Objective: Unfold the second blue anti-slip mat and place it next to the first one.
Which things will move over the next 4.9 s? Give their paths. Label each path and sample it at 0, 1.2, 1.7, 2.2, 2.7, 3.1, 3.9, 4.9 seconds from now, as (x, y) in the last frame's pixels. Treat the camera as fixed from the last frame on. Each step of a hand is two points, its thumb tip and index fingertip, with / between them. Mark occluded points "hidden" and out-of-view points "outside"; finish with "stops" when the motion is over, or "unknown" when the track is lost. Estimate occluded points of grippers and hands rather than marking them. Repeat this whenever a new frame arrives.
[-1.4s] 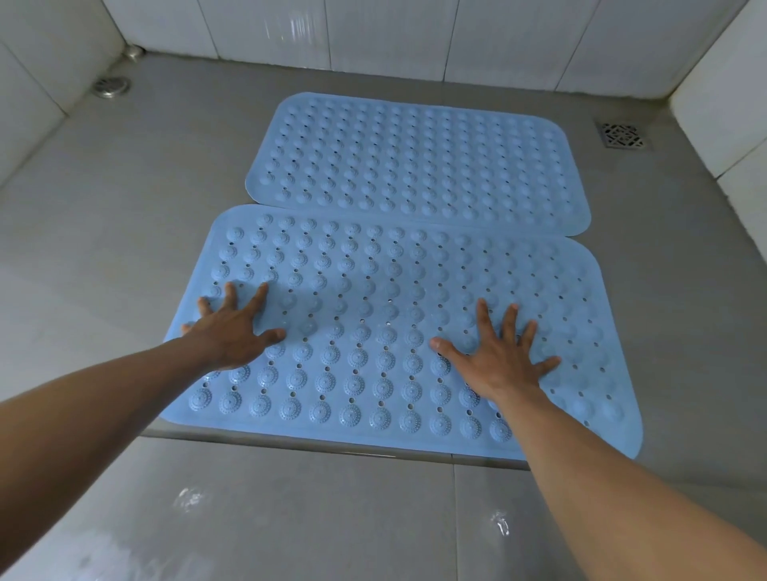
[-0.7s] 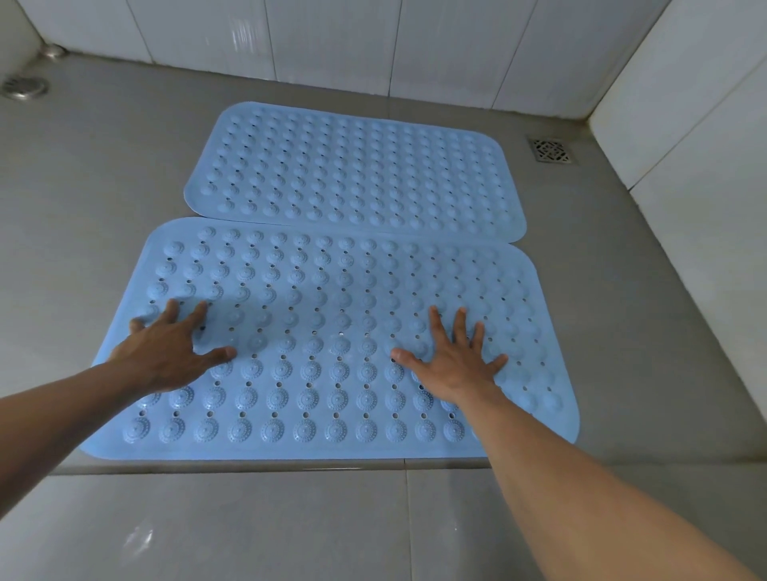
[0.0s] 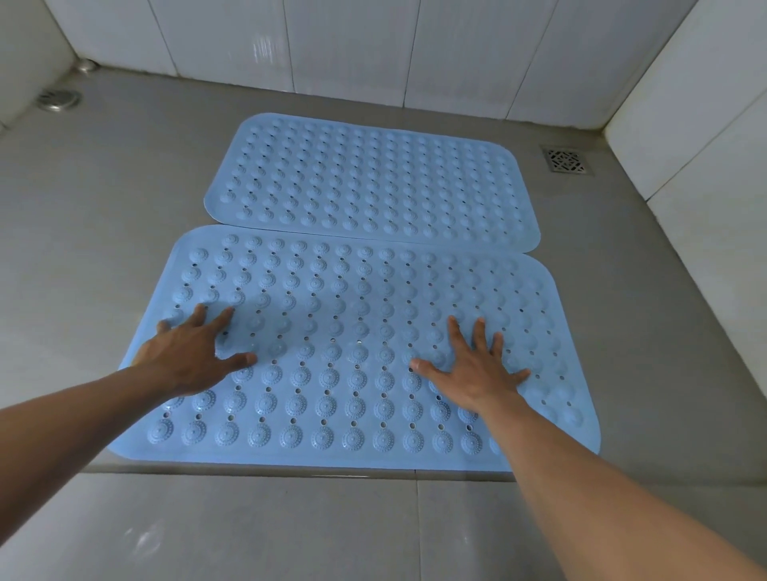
left hand: (255, 353)/(230, 304) (250, 265)/(244, 232) (250, 265)/(247, 235) (252, 263)/(256, 242) (422, 287)/(410, 255) (434, 289)/(414, 264) (435, 280)/(412, 246) (240, 356)/(224, 314)
right hand: (412, 358)/(454, 317) (291, 271)/(300, 241) (291, 270)/(302, 243) (314, 258)/(310, 234) (466, 278)/(489, 254) (463, 283)/(485, 259) (459, 283)/(476, 255) (269, 374)/(304, 326)

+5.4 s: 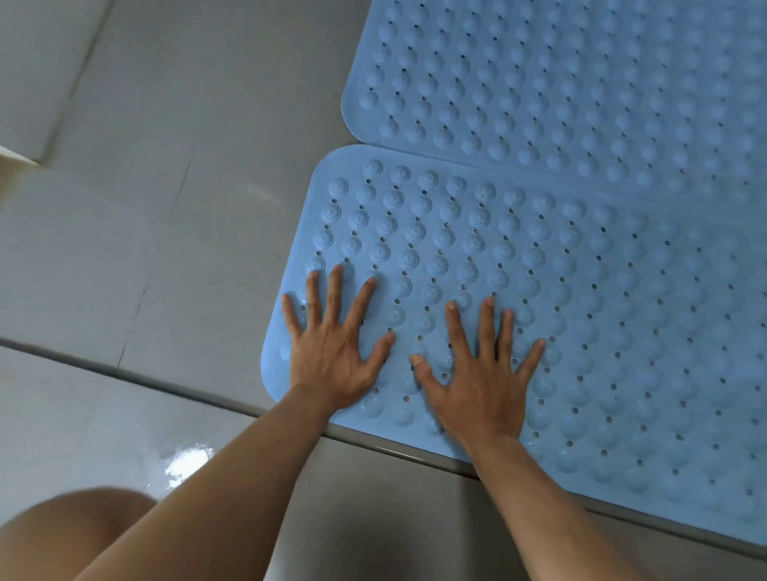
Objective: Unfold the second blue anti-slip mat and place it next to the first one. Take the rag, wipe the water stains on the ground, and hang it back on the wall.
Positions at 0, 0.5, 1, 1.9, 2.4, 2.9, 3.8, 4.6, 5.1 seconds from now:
left hand: (389, 332)/(367, 278) (389, 331)/(366, 276) (630, 398)/(625, 338) (652, 404)/(631, 334) (670, 396)/(642, 326) outside unknown
right hand: (419, 355)/(459, 304) (441, 355)/(471, 306) (692, 420)/(714, 377) (683, 417)/(738, 372) (731, 423)/outside outside unknown

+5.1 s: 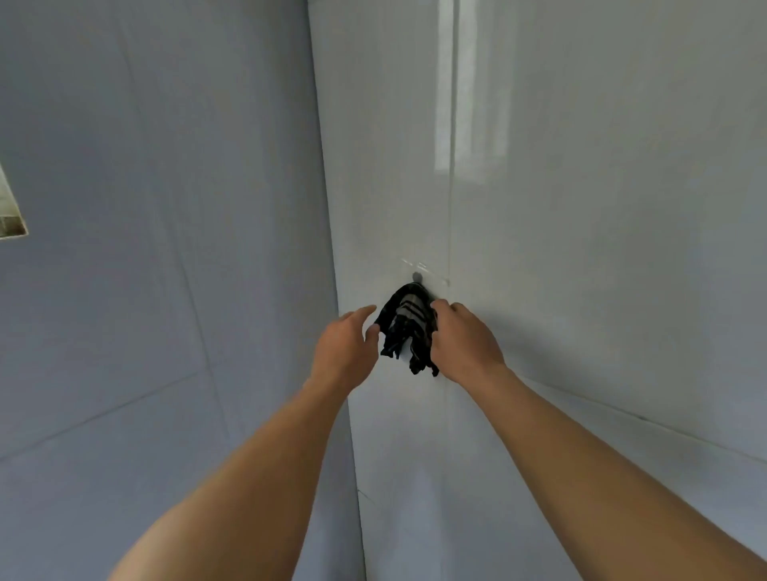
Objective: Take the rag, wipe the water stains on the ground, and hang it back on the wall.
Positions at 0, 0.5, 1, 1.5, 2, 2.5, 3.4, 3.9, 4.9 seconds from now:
black and grey plaid rag: (409, 326) (422, 331) (394, 328) (262, 463) outside outside outside outside outside
left hand: (374, 323)/(371, 303) (389, 312)/(392, 306) (333, 290)/(344, 294) (160, 487)/(175, 487) outside outside outside outside outside
right hand: (440, 335)/(434, 310) (447, 321)/(440, 313) (438, 297)/(436, 293) (317, 419)/(309, 420) outside outside outside outside outside

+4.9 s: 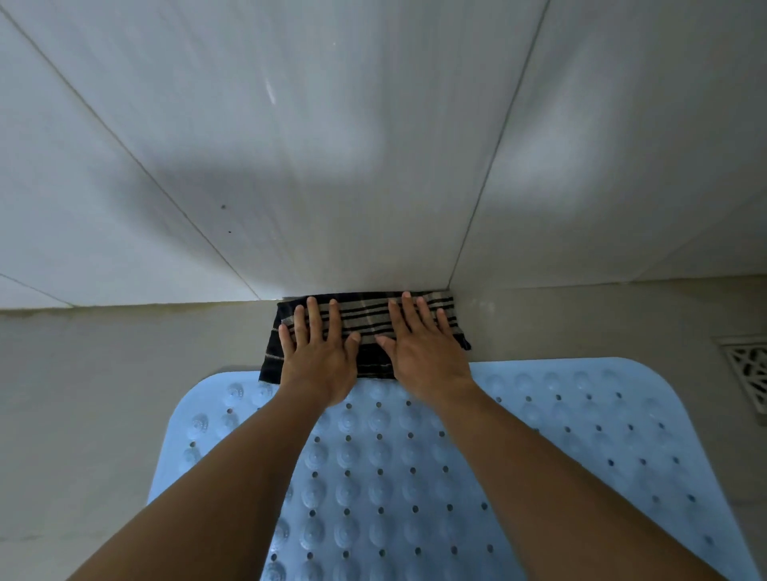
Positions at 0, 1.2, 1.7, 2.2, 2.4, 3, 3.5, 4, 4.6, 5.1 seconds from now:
black and grey plaid rag: (366, 333) (507, 326) (513, 325) (603, 335) (622, 333) (707, 375) (763, 431) outside outside outside
left hand: (352, 333)/(330, 299) (495, 325)/(461, 293) (502, 324)/(471, 293) (597, 328)/(565, 291) (621, 330)/(590, 292) (704, 369)/(706, 326) (761, 422)/outside (766, 422)/outside outside outside
right hand: (383, 333)/(395, 297) (530, 326)/(524, 295) (542, 327)/(536, 293) (635, 337)/(636, 300) (657, 341)/(660, 305) (732, 409)/(766, 387) outside outside outside outside

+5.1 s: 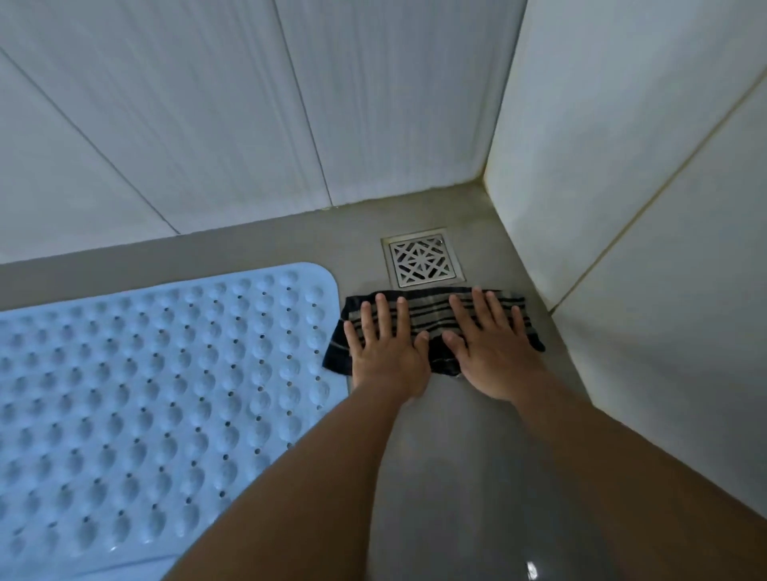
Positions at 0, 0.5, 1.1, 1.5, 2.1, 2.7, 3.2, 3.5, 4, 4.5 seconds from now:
black and grey plaid rag: (431, 327) (431, 327) (446, 376) (466, 442) outside outside outside outside outside outside
left hand: (423, 329)/(399, 294) (421, 329)/(399, 296) (437, 385)/(411, 344) (458, 455)/(426, 406) outside/(444, 535) outside outside outside outside outside
right hand: (447, 328)/(455, 292) (446, 328)/(452, 291) (462, 379)/(462, 337) (487, 446)/(481, 395) outside/(521, 516) outside outside outside outside outside

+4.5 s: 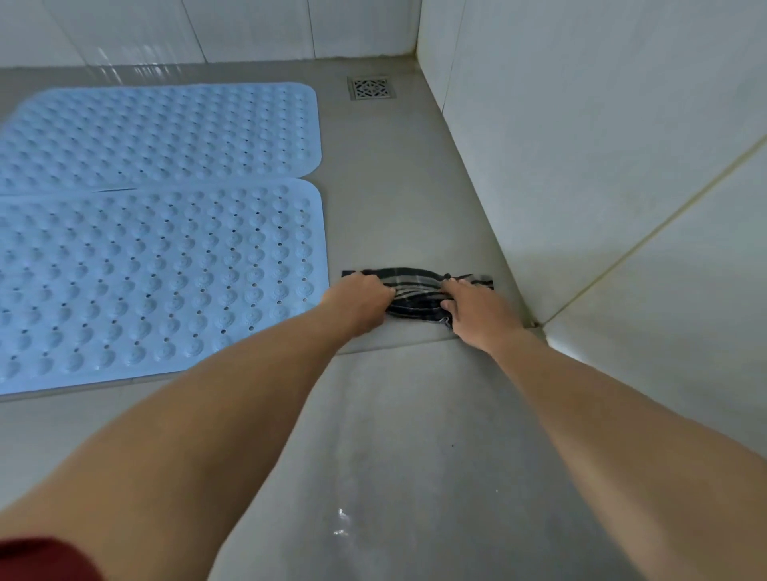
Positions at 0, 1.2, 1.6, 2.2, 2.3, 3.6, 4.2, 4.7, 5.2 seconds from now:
black and grey plaid rag: (416, 294) (369, 385) (322, 397) (199, 413) (178, 415) outside outside outside outside
left hand: (377, 305)/(383, 294) (351, 389)/(344, 344) (299, 405)/(304, 358) (157, 424)/(176, 371) (135, 423)/(154, 374) outside outside outside outside
right hand: (447, 298)/(444, 292) (374, 389)/(388, 343) (332, 407)/(346, 353) (199, 427)/(229, 366) (176, 429)/(208, 369) outside outside outside outside

